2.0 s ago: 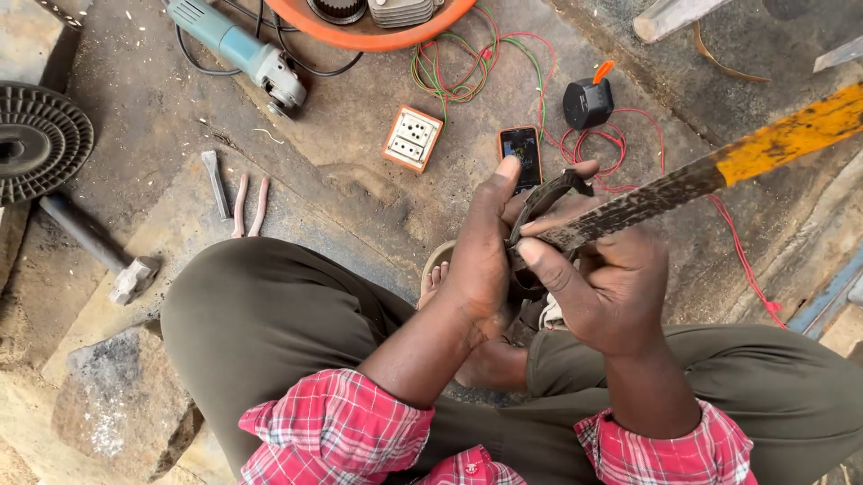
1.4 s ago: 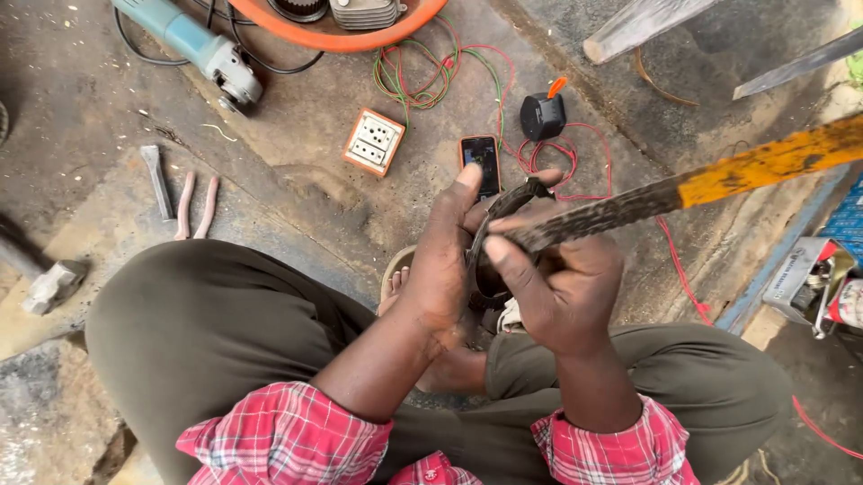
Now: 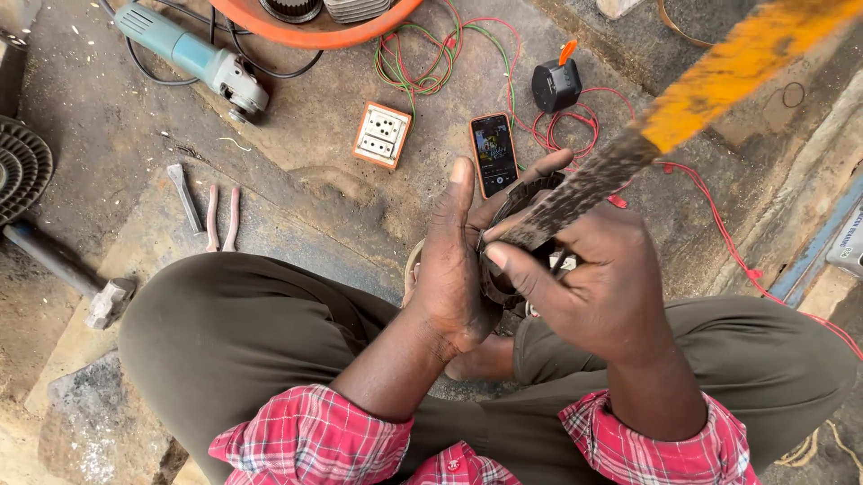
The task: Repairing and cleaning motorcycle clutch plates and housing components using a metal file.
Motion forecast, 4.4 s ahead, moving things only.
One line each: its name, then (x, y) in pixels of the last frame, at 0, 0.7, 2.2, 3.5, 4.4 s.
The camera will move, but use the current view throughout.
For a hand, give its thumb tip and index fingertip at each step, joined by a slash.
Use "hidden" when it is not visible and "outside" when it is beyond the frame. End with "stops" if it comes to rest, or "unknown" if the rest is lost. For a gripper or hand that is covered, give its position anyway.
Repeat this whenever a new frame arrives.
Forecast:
yellow and grey hacksaw blade: (645, 141) (680, 133) (695, 147) (712, 144) (683, 148)
left hand: (448, 157)/(564, 156) (499, 178)/(559, 151) (488, 175)/(537, 163) (487, 173)/(537, 158) (482, 175)/(532, 156)
right hand: (505, 236)/(508, 220) (501, 241)/(505, 225) (510, 214)/(515, 198) (523, 200)/(528, 187) (512, 208)/(514, 192)

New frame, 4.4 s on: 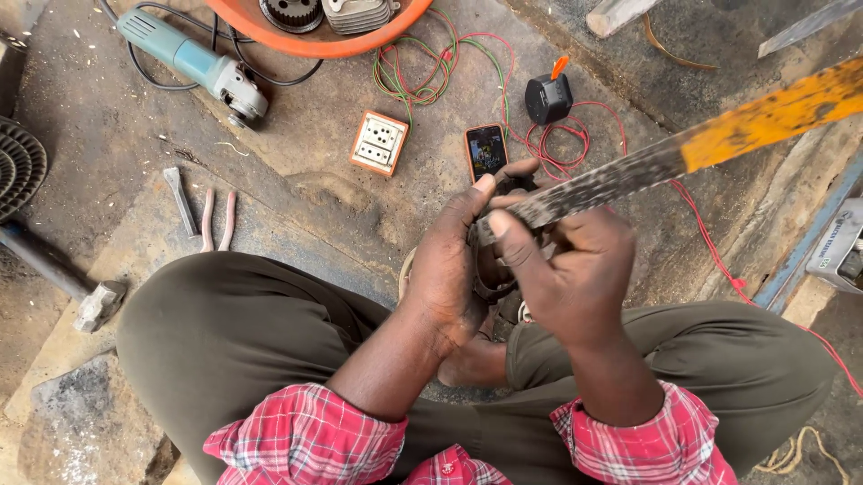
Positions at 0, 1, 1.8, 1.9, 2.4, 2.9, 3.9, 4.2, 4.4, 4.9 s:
yellow and grey hacksaw blade: (674, 156) (699, 118) (694, 123) (656, 131) (695, 113) (600, 102) (668, 102) (665, 110) (627, 118) (594, 117)
dark clutch plate ring: (502, 242) (502, 246) (500, 243) (493, 250) (501, 243) (465, 247) (483, 225) (484, 229) stops
left hand: (480, 179)/(529, 162) (462, 171)/(533, 169) (452, 166)/(532, 169) (452, 169)/(528, 176) (455, 173)/(521, 180) (428, 158)/(501, 152) (450, 164)/(508, 149) (432, 163)/(507, 162) (431, 156)/(507, 152) (439, 162)/(515, 164)
right hand: (509, 211)/(511, 197) (511, 196)/(514, 182) (512, 197)/(512, 185) (497, 217)/(495, 206) (510, 199)/(511, 189) (498, 216)/(498, 201) (496, 181)/(492, 169) (494, 189)/(494, 182) (478, 206)/(479, 195) (472, 229)/(475, 213)

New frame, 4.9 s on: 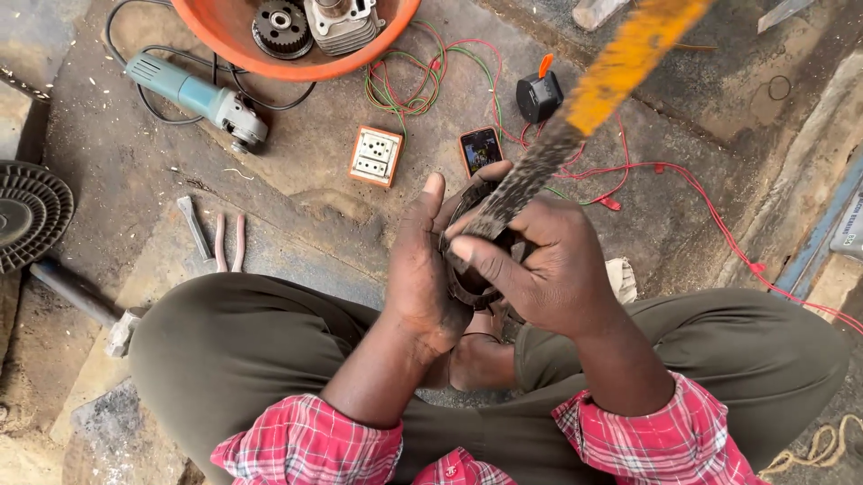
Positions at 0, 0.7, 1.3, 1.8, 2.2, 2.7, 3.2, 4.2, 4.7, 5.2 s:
yellow and grey hacksaw blade: (570, 125) (697, 112) (614, 108) (664, 111) (647, 103) (637, 119) (628, 115) (562, 127) (559, 133) (566, 124)
dark clutch plate ring: (477, 245) (489, 243) (486, 266) (487, 253) (491, 258) (485, 258) (487, 259) (490, 267) (489, 267) (481, 256)
left hand: (429, 178)/(505, 175) (423, 211)/(510, 160) (459, 190)/(530, 165) (452, 191)/(512, 164) (459, 192)/(516, 169) (452, 188)/(512, 163) (457, 192)/(515, 168) (466, 193)/(523, 191) (466, 194)/(525, 178) (449, 185)/(520, 170)
right hand: (461, 242)/(464, 225) (531, 179)/(527, 168) (474, 239)/(476, 225) (500, 227)/(496, 211) (491, 224)/(493, 202) (477, 239)/(481, 214) (480, 240)/(484, 220) (468, 258)/(471, 238) (468, 273)/(468, 256) (463, 265)/(462, 249)

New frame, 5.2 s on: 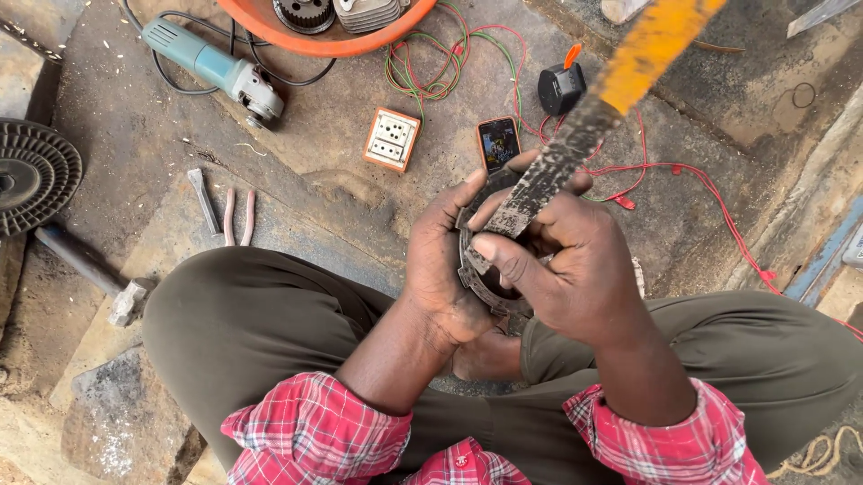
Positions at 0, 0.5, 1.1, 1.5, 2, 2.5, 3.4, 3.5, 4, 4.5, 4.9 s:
yellow and grey hacksaw blade: (607, 106) (603, 121) (636, 162) (621, 132) (592, 110) (567, 117) (550, 141) (539, 134) (532, 142) (540, 135) (559, 149)
dark clutch plate ring: (502, 242) (496, 223) (475, 206) (466, 211) (463, 214) (457, 209) (448, 201) (464, 208) (449, 202) (458, 200) (466, 202)
left hand: (474, 166)/(549, 155) (451, 166)/(518, 132) (428, 163)/(467, 122) (419, 172)/(444, 130) (411, 178)/(441, 133) (404, 181)/(434, 133) (390, 178)/(428, 131) (404, 181)/(448, 133) (388, 181)/(430, 129) (410, 169)/(451, 128) (422, 158)/(467, 131)
right hand: (484, 251)/(483, 234) (481, 263)/(482, 242) (480, 261)/(487, 237) (473, 255)/(482, 230) (467, 251)/(477, 230) (462, 254)/(469, 231) (462, 265)/(472, 240) (457, 265)/(469, 242) (454, 262)/(462, 241) (467, 250)/(470, 224) (467, 241)/(463, 213)

